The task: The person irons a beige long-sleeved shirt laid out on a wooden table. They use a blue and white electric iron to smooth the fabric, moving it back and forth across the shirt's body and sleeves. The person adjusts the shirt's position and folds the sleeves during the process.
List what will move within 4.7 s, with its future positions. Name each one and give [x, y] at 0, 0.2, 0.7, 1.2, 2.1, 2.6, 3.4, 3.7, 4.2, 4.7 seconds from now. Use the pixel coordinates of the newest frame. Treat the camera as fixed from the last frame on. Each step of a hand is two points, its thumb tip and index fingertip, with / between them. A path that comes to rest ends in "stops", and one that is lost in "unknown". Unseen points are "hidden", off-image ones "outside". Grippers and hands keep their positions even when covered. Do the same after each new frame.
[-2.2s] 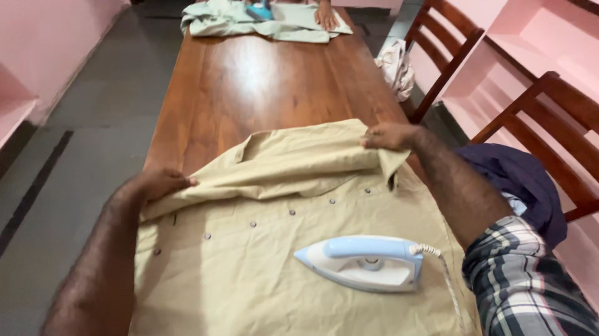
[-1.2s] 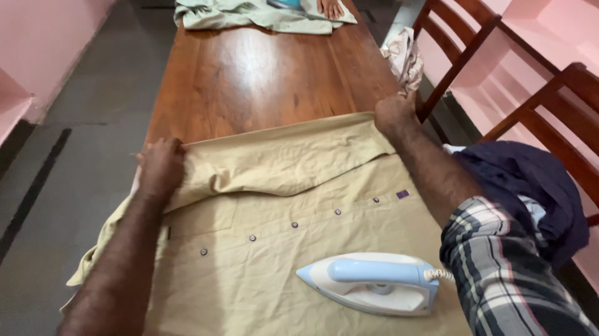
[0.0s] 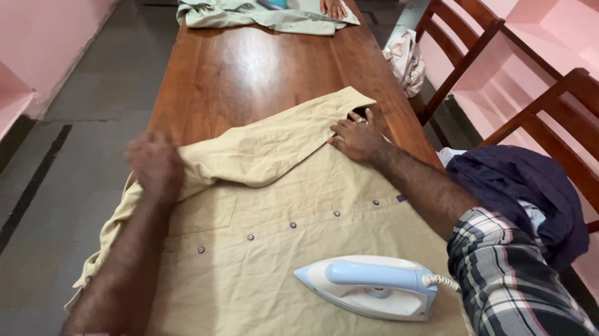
blue and white electric iron: [373, 286] [373, 286] [373, 286] [373, 286] [392, 269] [395, 291] [394, 293] [412, 285] [337, 306] [322, 286]
left hand: [175, 147]/[165, 141] [238, 169]/[228, 158] [222, 156]/[199, 147] [291, 262]/[287, 243] [283, 268]/[279, 232] [279, 272]/[277, 235] [279, 264]/[280, 228] [280, 262]/[276, 227] [266, 287]/[245, 248] [269, 317]/[244, 274]
right hand: [330, 142]/[333, 127] [328, 140]/[333, 117] [312, 151]/[313, 127] [374, 277]/[349, 245] [404, 279]/[394, 244] [407, 318]/[384, 264] [410, 300]/[392, 260] [423, 286]/[408, 251] outside/[320, 283] [338, 310]/[313, 273]

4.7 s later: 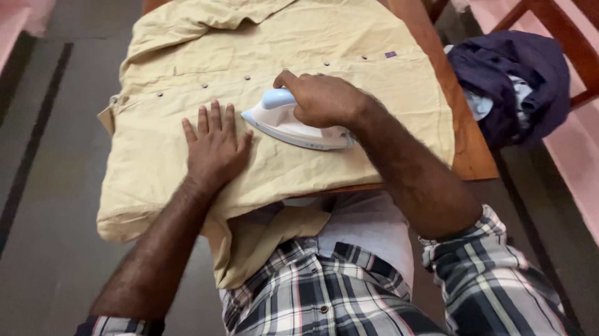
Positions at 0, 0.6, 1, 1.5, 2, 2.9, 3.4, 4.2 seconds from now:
blue and white electric iron: [298, 121] [299, 126] [338, 93] [342, 103] [346, 116] [367, 104] [374, 110] [320, 136]
left hand: [250, 132]/[228, 104] [244, 135]/[223, 112] [246, 136]/[225, 110] [252, 114]/[232, 89] [254, 114]/[232, 90] [280, 124]/[268, 100] [281, 126]/[265, 99] [238, 99]/[233, 81]
right hand: [302, 108]/[281, 84] [289, 117]/[289, 93] [317, 78]/[332, 56] [331, 94]/[335, 68] [340, 110]/[332, 88] [354, 92]/[359, 70] [369, 102]/[362, 79] [304, 127]/[306, 101]

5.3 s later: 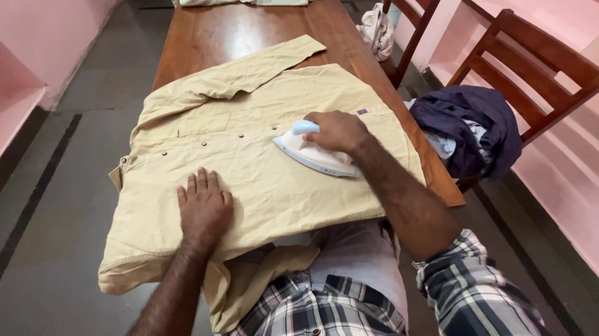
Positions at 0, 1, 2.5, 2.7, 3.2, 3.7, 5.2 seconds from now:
beige long-sleeved shirt: [261, 150] [261, 150] [261, 150] [261, 150] [261, 150] [269, 142] [285, 147]
blue and white electric iron: [318, 149] [285, 178] [293, 145] [305, 140] [319, 137] [332, 161] [314, 171]
left hand: [224, 192]/[210, 172] [213, 191]/[192, 171] [205, 197]/[170, 174] [207, 191]/[173, 166] [215, 160]/[198, 141] [265, 155]/[254, 131] [226, 147]/[211, 126]
right hand: [303, 140]/[305, 122] [271, 177]/[265, 155] [278, 137]/[279, 120] [290, 129]/[293, 113] [305, 126]/[309, 111] [321, 155]/[314, 138] [305, 170]/[295, 149]

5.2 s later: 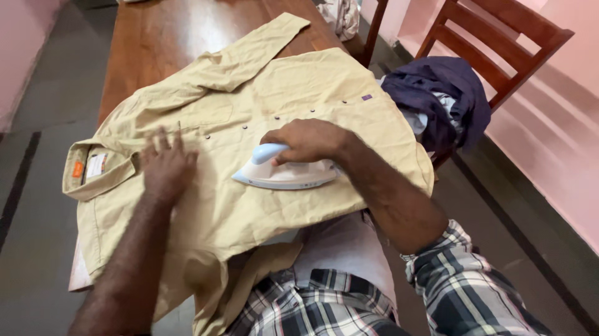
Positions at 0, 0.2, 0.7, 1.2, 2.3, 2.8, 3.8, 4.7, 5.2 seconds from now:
blue and white electric iron: [286, 169] [277, 165] [257, 178] [268, 166] [185, 203] [188, 174] [169, 185] [164, 180] [158, 182]
left hand: [194, 152]/[176, 132] [190, 160]/[165, 142] [188, 152]/[162, 135] [168, 185]/[142, 169] [117, 207]/[108, 191] [101, 239]/[66, 230] [109, 202]/[109, 187] [95, 200]/[100, 187] [92, 200]/[96, 186]
right hand: [276, 168]/[264, 148] [262, 161]/[253, 141] [243, 180]/[233, 158] [250, 158]/[250, 136] [167, 200]/[158, 182] [164, 172]/[168, 153] [147, 185]/[146, 168] [138, 180]/[140, 163] [131, 181]/[127, 163]

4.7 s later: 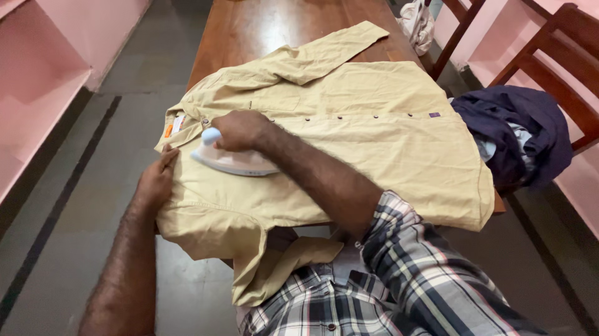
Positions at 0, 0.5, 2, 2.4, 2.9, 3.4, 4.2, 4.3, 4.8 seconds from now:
blue and white electric iron: [236, 155] [230, 156] [229, 170] [221, 153] [230, 150] [235, 153] [270, 151] [275, 155] [295, 160]
left hand: [173, 162]/[177, 152] [170, 161]/[174, 150] [168, 162]/[170, 148] [164, 157]/[169, 145] [166, 165]/[170, 152] [170, 165]/[173, 153] [168, 171]/[173, 157] [167, 175]/[170, 156] [233, 163]/[220, 144]
right hand: [217, 150]/[218, 136] [210, 150]/[208, 134] [208, 167]/[195, 153] [205, 148]/[195, 135] [209, 144]/[207, 129] [215, 146]/[214, 132] [253, 147]/[247, 131] [256, 151]/[250, 137] [281, 156]/[273, 141]

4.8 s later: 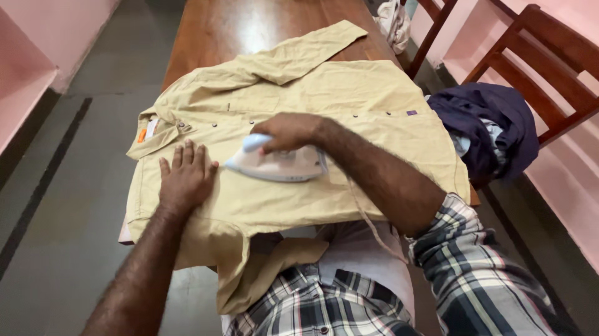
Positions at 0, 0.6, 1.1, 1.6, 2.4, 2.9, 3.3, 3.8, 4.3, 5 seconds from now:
blue and white electric iron: [277, 160] [298, 177] [310, 152] [323, 160] [353, 171] [343, 145] [358, 171] [361, 143] [383, 155] [401, 163]
left hand: [214, 164]/[199, 145] [214, 166]/[198, 147] [216, 165]/[194, 146] [215, 166]/[193, 146] [215, 164]/[192, 145] [211, 161]/[189, 141] [255, 146]/[237, 129] [278, 154]/[256, 133] stops
right hand: [263, 156]/[254, 140] [286, 174]/[272, 157] [299, 147]/[289, 130] [314, 154]/[301, 138] [355, 170]/[330, 155] [336, 142]/[323, 126] [355, 169]/[335, 152] [355, 134]/[344, 118] [379, 148]/[365, 131] [389, 156]/[388, 140]

